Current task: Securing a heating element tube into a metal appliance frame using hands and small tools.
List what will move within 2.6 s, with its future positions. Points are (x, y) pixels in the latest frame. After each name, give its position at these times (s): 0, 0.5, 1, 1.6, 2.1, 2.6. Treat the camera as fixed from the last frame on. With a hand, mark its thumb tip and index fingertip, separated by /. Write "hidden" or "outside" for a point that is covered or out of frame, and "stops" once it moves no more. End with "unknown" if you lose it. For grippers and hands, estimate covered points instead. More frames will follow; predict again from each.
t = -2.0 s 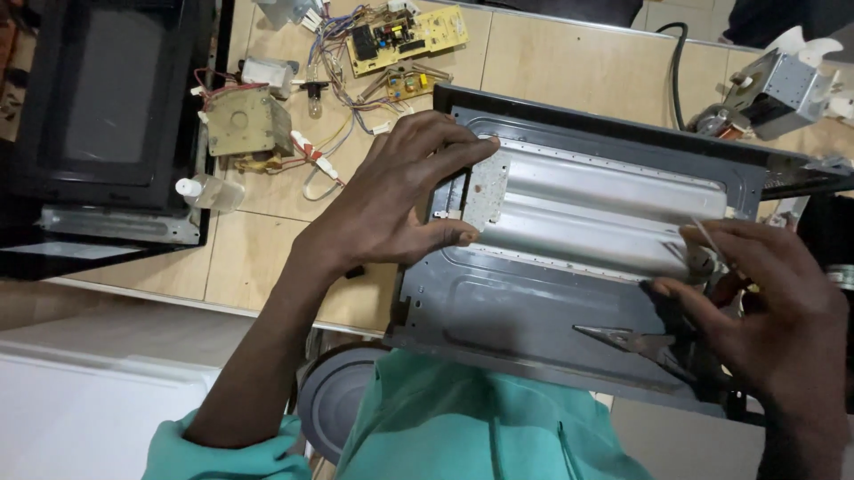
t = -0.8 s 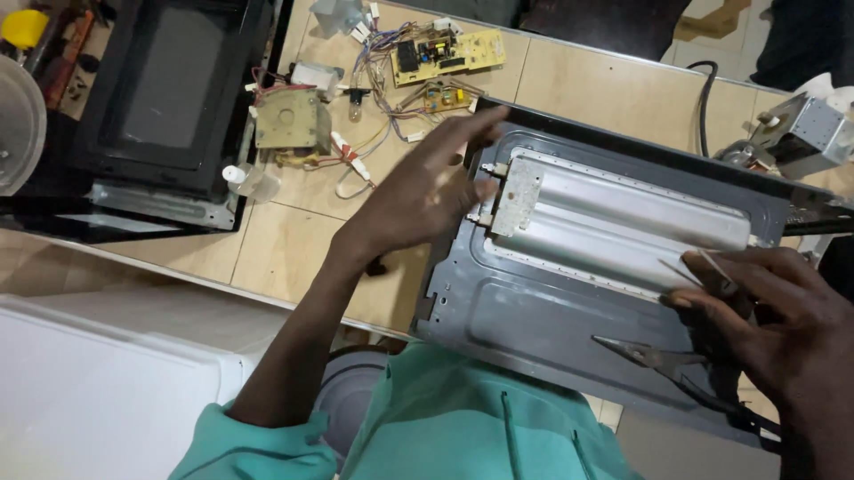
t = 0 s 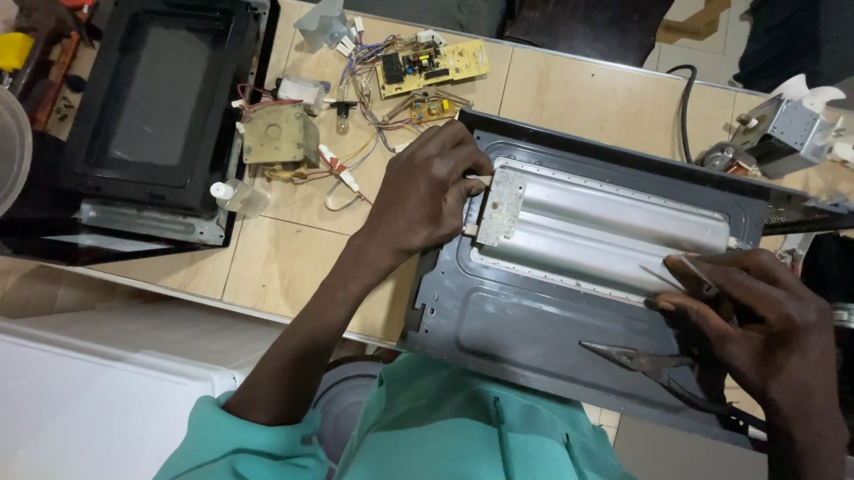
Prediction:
left hand: (469, 181)/(483, 171) (463, 186)/(481, 178) (482, 244)/(506, 150) (504, 248)/(527, 169) (518, 239)/(527, 176) (536, 229)/(528, 176)

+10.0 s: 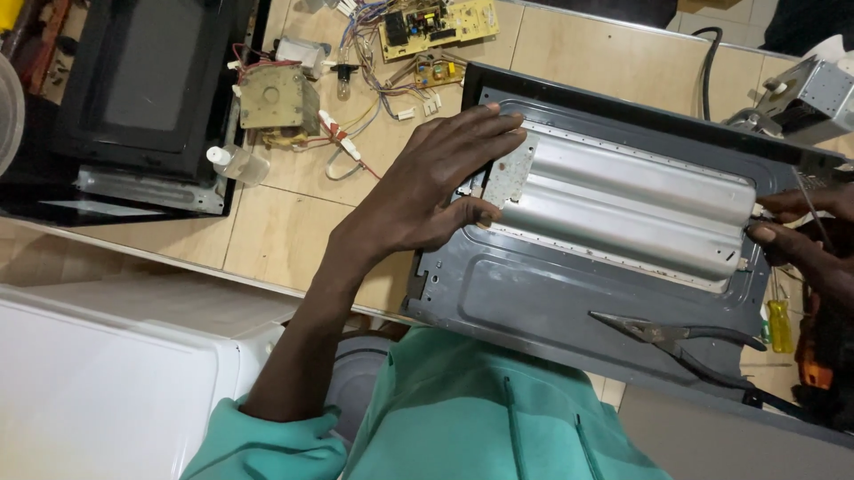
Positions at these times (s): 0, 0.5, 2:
left hand: (504, 211)/(521, 138) (505, 217)/(524, 139) (527, 215)/(547, 146)
right hand: (749, 226)/(754, 201) (755, 231)/(768, 199) (813, 289)/(774, 248)

